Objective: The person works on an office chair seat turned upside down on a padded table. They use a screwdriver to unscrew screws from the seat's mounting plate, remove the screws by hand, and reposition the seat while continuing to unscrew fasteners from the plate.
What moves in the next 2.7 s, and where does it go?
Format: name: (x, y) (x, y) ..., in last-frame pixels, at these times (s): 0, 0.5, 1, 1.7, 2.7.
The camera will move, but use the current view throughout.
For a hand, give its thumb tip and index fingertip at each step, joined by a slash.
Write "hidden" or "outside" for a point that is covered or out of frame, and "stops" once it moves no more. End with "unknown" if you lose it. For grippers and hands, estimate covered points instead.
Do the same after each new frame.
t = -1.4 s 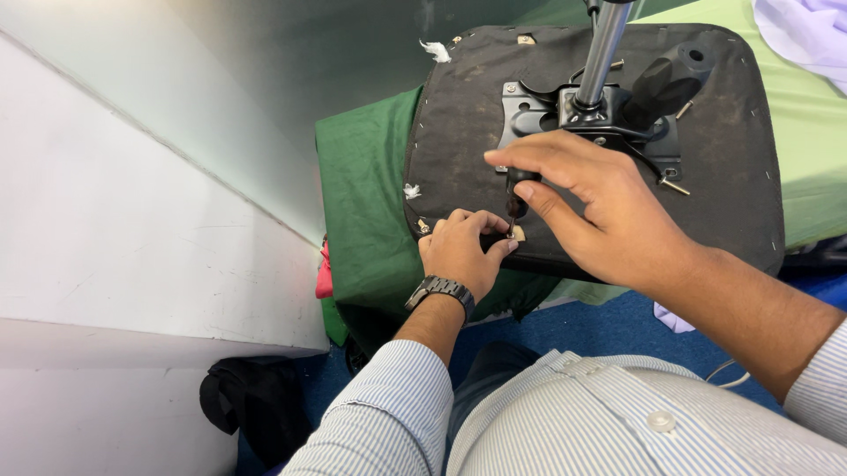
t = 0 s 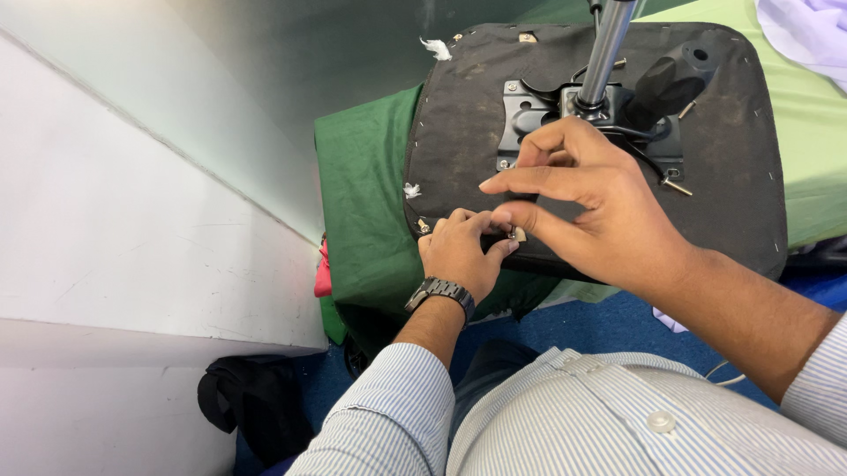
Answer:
right hand: (505, 212)/(486, 182) (511, 203)/(500, 170) (510, 204)/(494, 174) (511, 205)/(487, 185) (518, 199)/(500, 177)

